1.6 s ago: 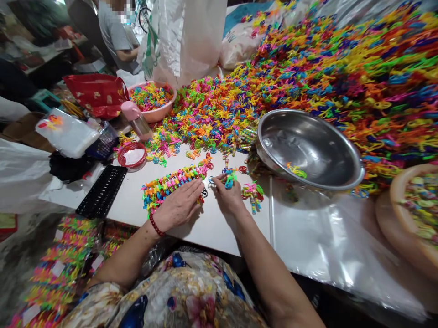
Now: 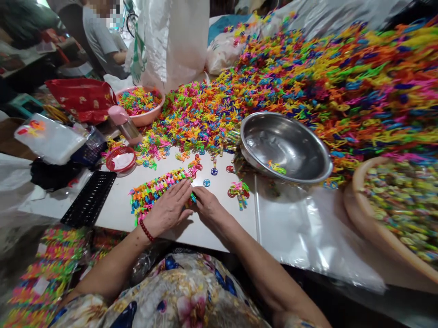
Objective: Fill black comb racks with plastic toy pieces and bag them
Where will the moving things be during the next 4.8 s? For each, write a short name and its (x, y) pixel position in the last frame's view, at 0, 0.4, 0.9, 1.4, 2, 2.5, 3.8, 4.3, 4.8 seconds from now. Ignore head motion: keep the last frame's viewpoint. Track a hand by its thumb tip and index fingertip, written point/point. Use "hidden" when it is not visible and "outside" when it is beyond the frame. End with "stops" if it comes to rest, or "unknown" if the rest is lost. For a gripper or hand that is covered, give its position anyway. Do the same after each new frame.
black comb rack filled with colorful toys: (157, 191) (158, 191) (161, 189) (161, 189) (157, 190) (156, 189) (165, 193) (188, 194) (179, 200)
pink and green plastic toy piece: (240, 190) (240, 189) (201, 193) (199, 191) (195, 196) (193, 193) hidden hidden hidden
left hand: (192, 208)/(197, 187) (190, 211)/(197, 195) (191, 211)/(196, 186) (191, 211)/(196, 185) (196, 207)/(198, 184) (198, 210)/(196, 187) (125, 199)/(127, 190) (158, 216)/(155, 206) (140, 225)/(140, 214)
right hand: (198, 198)/(192, 194) (244, 198)/(244, 193) (195, 193)/(195, 196) (197, 192)/(197, 197) (194, 195)/(193, 198) (193, 195)/(192, 197) unknown

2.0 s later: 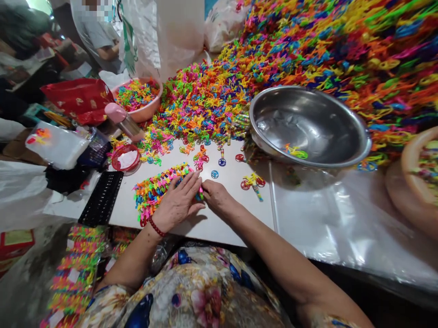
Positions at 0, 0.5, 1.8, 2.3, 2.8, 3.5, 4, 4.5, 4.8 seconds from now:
black comb rack filled with colorful toys: (161, 189) (160, 188) (171, 190) (195, 190) (184, 199) stops
stack of clear plastic bags: (327, 217) (327, 217) (327, 217) (327, 217) (327, 217) (327, 217) (339, 235) (345, 249) (338, 244)
left hand: (203, 204)/(203, 180) (205, 207)/(201, 183) (131, 201)/(133, 191) (166, 215)/(163, 204) (145, 228)/(144, 216) (275, 234)/(262, 221) (289, 212)/(286, 207) (289, 223)/(284, 213) (298, 213)/(307, 217)

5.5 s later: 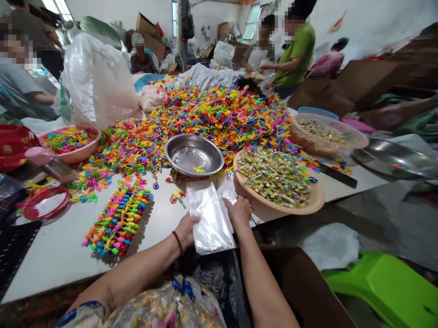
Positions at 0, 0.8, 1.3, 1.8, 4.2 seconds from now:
stack of clear plastic bags: (209, 219) (221, 203) (227, 208) (220, 205) (180, 185)
single clear plastic bag: hidden hidden hidden (202, 196) (139, 177)
left hand: (203, 219)/(201, 207) (221, 212)/(220, 206) (216, 202)/(214, 202) (201, 196)/(196, 201) (121, 180)/(126, 186)
right hand: (226, 198)/(237, 198) (235, 208)/(231, 195) (217, 210)/(215, 202) unknown

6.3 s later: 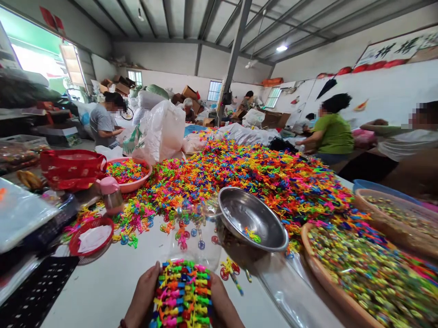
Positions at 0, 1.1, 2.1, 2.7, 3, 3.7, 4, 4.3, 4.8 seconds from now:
black comb rack filled with colorful toys: (182, 297) (178, 315) (179, 311) (180, 326) (179, 325) outside outside (182, 302) outside
single clear plastic bag: (194, 237) (185, 231) (187, 227) (185, 262) (183, 264) (179, 292) (180, 307) (182, 282) (181, 304)
left hand: (163, 264)/(165, 277) (162, 248)/(161, 254) (164, 256)/(162, 264) (147, 306)/(151, 308) (152, 295)/(151, 305) (146, 326)/outside (149, 326)/outside (164, 322)/(162, 325) unknown
right hand: (192, 275)/(191, 280) (201, 255)/(199, 264) (202, 263)/(199, 269) (209, 326)/(200, 324) (216, 320)/(202, 314) outside outside/(216, 310) (212, 321)/outside outside

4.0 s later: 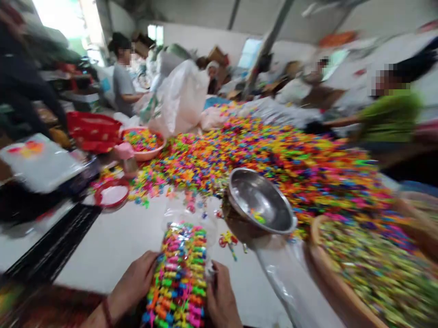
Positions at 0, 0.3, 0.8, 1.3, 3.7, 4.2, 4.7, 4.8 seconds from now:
black comb rack filled with colorful toys: (179, 275) (186, 251) (182, 271) (185, 262) hidden hidden (176, 266) (176, 266)
single clear plastic bag: (183, 253) (187, 237) (184, 252) (187, 248) hidden hidden (178, 257) (178, 257)
left hand: (158, 260)/(163, 262) (170, 260)/(168, 261) unknown
right hand: (213, 279)/(213, 262) (208, 268)/(205, 273) (212, 302)/(207, 310) (207, 281)/(204, 272) unknown

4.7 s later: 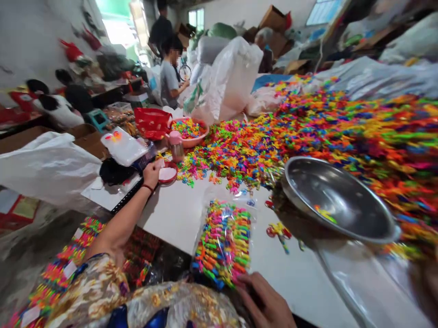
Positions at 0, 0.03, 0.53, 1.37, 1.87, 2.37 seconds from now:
black comb rack filled with colorful toys: (224, 242) (224, 242) (228, 226) (229, 224) (216, 219) (199, 228)
single clear plastic bag: (226, 234) (226, 234) (229, 220) (230, 218) (215, 213) (197, 222)
small white paper label: (159, 164) (162, 165) (233, 272) (225, 238) hidden hidden
left hand: (163, 165)/(164, 170) (165, 167)/(166, 171) (227, 261)/(226, 264) (205, 226)/(207, 225) (203, 251)/(205, 244) (182, 191)/(185, 195)

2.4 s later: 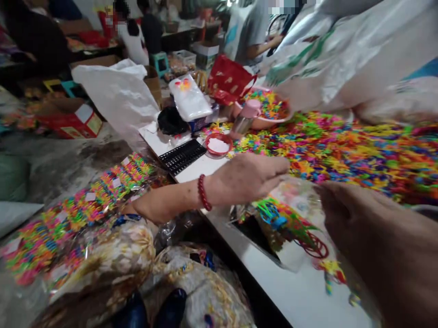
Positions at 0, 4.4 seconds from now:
empty black comb rack: (182, 156) (196, 159)
left hand: (282, 176)/(279, 182) (205, 179)/(193, 159)
right hand: (332, 198)/(317, 199) (345, 295)/(340, 289)

